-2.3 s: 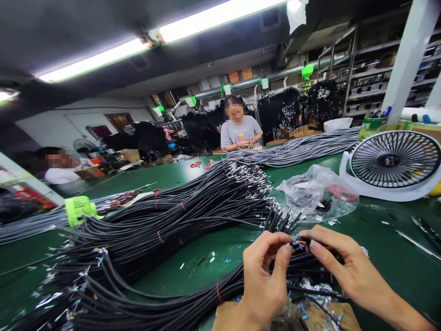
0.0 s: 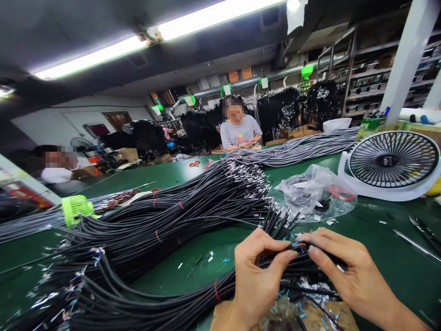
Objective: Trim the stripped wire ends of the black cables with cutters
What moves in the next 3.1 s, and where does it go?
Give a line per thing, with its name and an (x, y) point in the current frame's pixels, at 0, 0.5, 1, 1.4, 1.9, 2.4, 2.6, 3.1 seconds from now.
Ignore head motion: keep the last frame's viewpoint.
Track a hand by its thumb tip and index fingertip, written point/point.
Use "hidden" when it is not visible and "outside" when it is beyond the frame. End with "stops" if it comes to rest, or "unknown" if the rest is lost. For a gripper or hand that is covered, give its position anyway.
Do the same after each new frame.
black cable with stripped colored wire ends: (293, 246) (294, 245) (295, 246) (294, 245) (303, 255) (307, 259) (306, 257) (305, 252)
small black cutters: (336, 260) (338, 260) (339, 261) (339, 259) (338, 244) (327, 242) (333, 246) (324, 238)
left hand: (292, 251)/(291, 250) (293, 251)/(293, 251) (291, 251)/(291, 250) (289, 246)/(294, 252) (299, 257)/(304, 261) (307, 257)/(309, 260) (304, 256)/(304, 257) (298, 248)/(302, 250)
right hand: (311, 250)/(296, 241) (312, 251)/(297, 241) (312, 250)/(297, 241) (311, 248)/(298, 241) (311, 242)/(314, 250) (313, 246)/(307, 253) (309, 243)/(309, 254) (308, 241)/(313, 251)

